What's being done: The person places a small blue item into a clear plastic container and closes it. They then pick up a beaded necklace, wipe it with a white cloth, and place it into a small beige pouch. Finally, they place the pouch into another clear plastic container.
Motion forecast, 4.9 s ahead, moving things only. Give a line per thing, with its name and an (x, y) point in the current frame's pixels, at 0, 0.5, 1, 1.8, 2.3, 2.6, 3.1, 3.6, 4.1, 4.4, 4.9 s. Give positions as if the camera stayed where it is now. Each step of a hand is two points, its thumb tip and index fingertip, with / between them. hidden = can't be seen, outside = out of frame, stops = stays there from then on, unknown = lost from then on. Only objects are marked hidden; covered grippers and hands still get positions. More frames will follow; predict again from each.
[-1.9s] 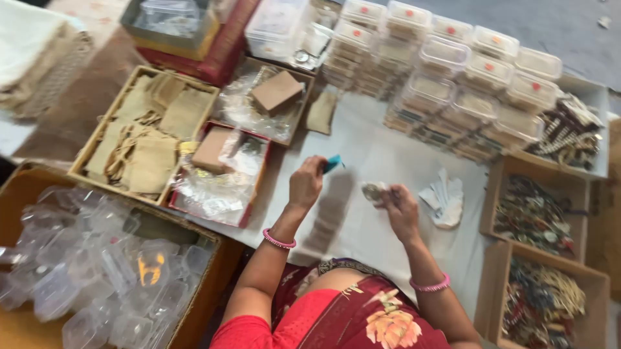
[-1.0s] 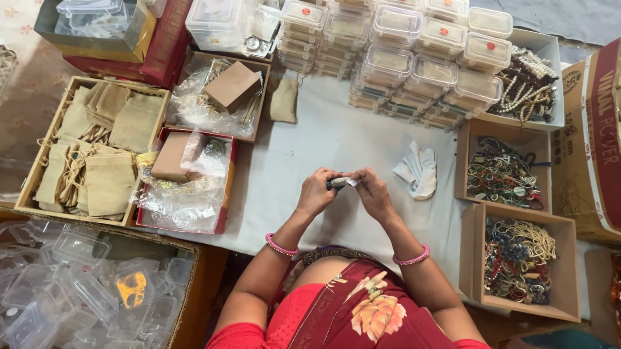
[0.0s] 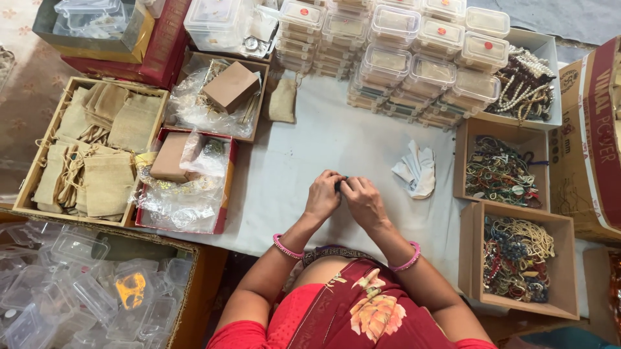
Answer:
small teal blue pouch: (339, 185) (337, 190) (337, 203) (342, 176) (344, 185) (351, 181) (357, 178) (356, 181) (353, 179) stops
left hand: (337, 190)/(344, 178) (335, 189)/(341, 175) (333, 191)/(339, 171) (339, 184)/(335, 173) (342, 191)/(340, 177) (339, 197)/(338, 186) (342, 196)/(342, 185) (344, 195)/(341, 196) (345, 194)/(339, 186) (343, 191)/(340, 184) (341, 192)/(339, 180)
right hand: (348, 192)/(344, 185) (350, 193)/(343, 188) (343, 201)/(342, 194) (351, 193)/(352, 178) (355, 195)/(353, 184) (356, 194)/(355, 185) (355, 197)/(353, 188) (353, 195)/(352, 190) (358, 196)/(357, 186) (367, 195)/(366, 186) (365, 198)/(360, 191)

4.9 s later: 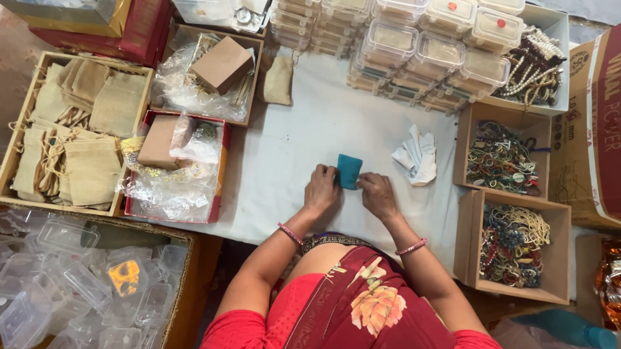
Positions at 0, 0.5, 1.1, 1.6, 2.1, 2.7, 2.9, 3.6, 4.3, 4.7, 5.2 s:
clear plastic container with hinged lid: hidden hidden hidden hidden hidden hidden hidden hidden (173, 257) (170, 256) (246, 176)
large cardboard box of empty clear containers: (93, 280) (93, 280) (93, 280) (93, 280) (93, 280) (93, 280) (93, 280) (113, 294) (92, 294) stops
left hand: (337, 183)/(335, 171) (330, 186)/(334, 164) (324, 184)/(325, 166) (328, 191)/(326, 186) (328, 190)/(326, 185) (199, 209)/(194, 206) (149, 247)/(142, 251) (242, 280)/(238, 281) (191, 256)/(159, 260) (167, 248)/(156, 255) (258, 187)/(235, 174)
right hand: (362, 189)/(356, 183) (333, 194)/(342, 162) (339, 195)/(340, 173) (372, 157)/(364, 158) (349, 187)/(354, 162) (349, 179)/(359, 154) (353, 177)/(357, 155) (356, 172)/(360, 152) (356, 175)/(360, 155) (355, 181)/(359, 161) (344, 190)/(345, 167)

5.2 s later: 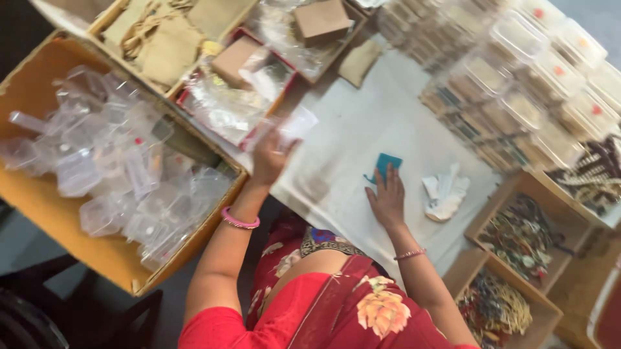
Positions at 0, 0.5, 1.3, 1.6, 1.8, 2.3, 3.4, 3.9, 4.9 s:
small teal blue pouch: (388, 167) (391, 164) (373, 144) (345, 140) (344, 140) (344, 140) (343, 140) (343, 141) (351, 150)
clear plastic container with hinged lid: (294, 127) (353, 143) (351, 147) (350, 146) (350, 143) (351, 142) (349, 140) (350, 140) (358, 144)
left hand: (299, 142)/(285, 121) (334, 160)/(339, 157) (334, 161)/(336, 131) (333, 160)/(339, 134) (331, 161)/(336, 148) (334, 158)/(334, 153) (335, 158)/(331, 151) (337, 158)/(332, 151) (342, 163)/(340, 156)
right hand: (367, 187)/(379, 167) (370, 188)/(379, 171) (376, 160)/(382, 156) (366, 154)/(372, 146) (344, 164)/(350, 152) (354, 162)/(356, 159) (343, 157)/(355, 145) (345, 158)/(356, 143) (353, 168)/(364, 161)

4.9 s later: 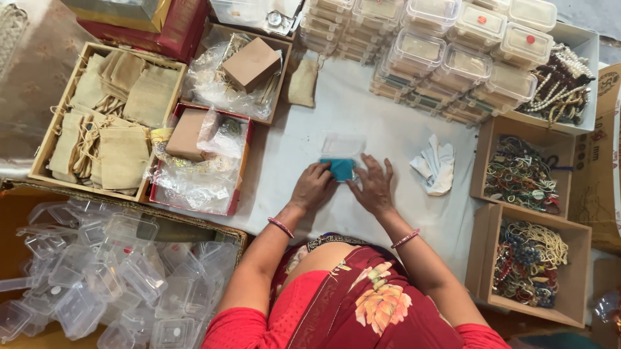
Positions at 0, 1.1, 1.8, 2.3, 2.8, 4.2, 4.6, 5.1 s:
small teal blue pouch: (339, 169) (349, 169) (345, 172) (344, 172) (346, 168) outside stops
clear plastic container with hinged lid: (342, 157) (349, 158) (346, 168) (344, 172) (347, 168) outside stops
left hand: (334, 182)/(330, 176) (342, 177)/(340, 168) (328, 152)/(317, 129) (334, 187)/(336, 173) (334, 180)/(326, 154) (335, 171)/(332, 162) stops
right hand: (347, 181)/(354, 171) (354, 184)/(361, 178) (367, 161)/(374, 140) (350, 201)/(358, 176) (350, 181)/(351, 175) (344, 158)/(343, 144) (422, 158)/(426, 155) (525, 167)/(524, 165)

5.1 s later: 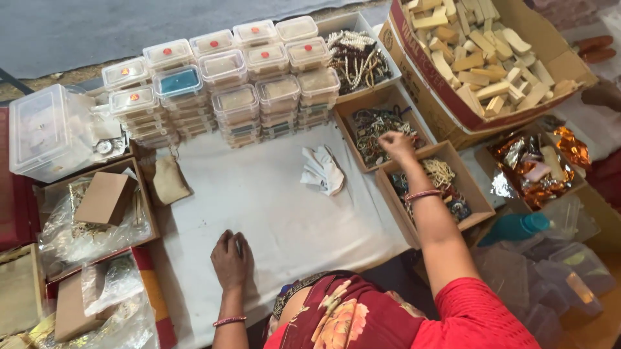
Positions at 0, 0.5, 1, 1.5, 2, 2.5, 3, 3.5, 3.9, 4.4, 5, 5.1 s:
cream beaded necklace: hidden hidden (363, 117) (399, 82) (363, 113) (273, 223) (266, 215) (264, 219) (262, 227) (267, 228) (275, 219) (261, 229)
white wiping cloth: (322, 171) (322, 171) (322, 171) (322, 171) (322, 171) (322, 171) (322, 171) (322, 171) (322, 171) (322, 171) (310, 166) (266, 202)
left hand: (244, 241)/(236, 234) (245, 242)/(237, 235) (247, 242)/(240, 232) (248, 240)/(242, 230) (249, 233)/(242, 225) (230, 225)/(225, 219) (266, 228)/(262, 226) (268, 240)/(261, 225) (281, 234)/(275, 214) (240, 231)/(238, 224) (249, 237)/(240, 227) (249, 235)/(241, 226)
right hand: (382, 136)/(381, 135) (360, 120)/(363, 118) (366, 109)/(365, 109) (416, 59)/(413, 52) (366, 93)/(361, 84) (315, 146)/(316, 130) (284, 218)/(277, 212) (288, 218)/(283, 219) (285, 222)/(283, 216) (301, 208)/(301, 204) (310, 185)/(304, 177) (268, 217)/(256, 209)

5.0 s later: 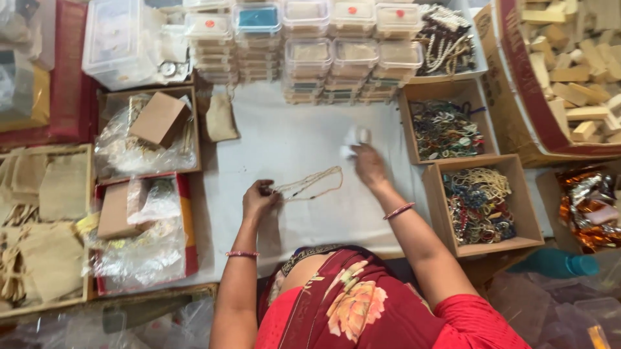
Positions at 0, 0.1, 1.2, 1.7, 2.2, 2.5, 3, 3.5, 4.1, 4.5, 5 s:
cream beaded necklace: (310, 184) (293, 190) (292, 193) (316, 185) (301, 185) (313, 180) (285, 183) (281, 179) (287, 182) (290, 184) (294, 185)
white wiping cloth: (356, 142) (305, 164) (312, 176) (290, 176) (342, 154) (281, 180) (365, 152) stops
left hand: (277, 195)/(271, 182) (278, 193)/(271, 181) (275, 194)/(270, 187) (275, 195)/(271, 186) (273, 191)/(267, 186) (271, 194)/(266, 187) (253, 179)/(248, 169) (278, 197)/(276, 192) (286, 197)/(281, 190) (296, 201)/(291, 193) (290, 197)/(289, 193)
right hand: (351, 161)/(347, 151) (303, 181)/(294, 169) (320, 198)/(306, 185) (300, 196)/(288, 181) (344, 170)/(338, 156) (295, 200)/(276, 189) (368, 172)/(362, 157) stops

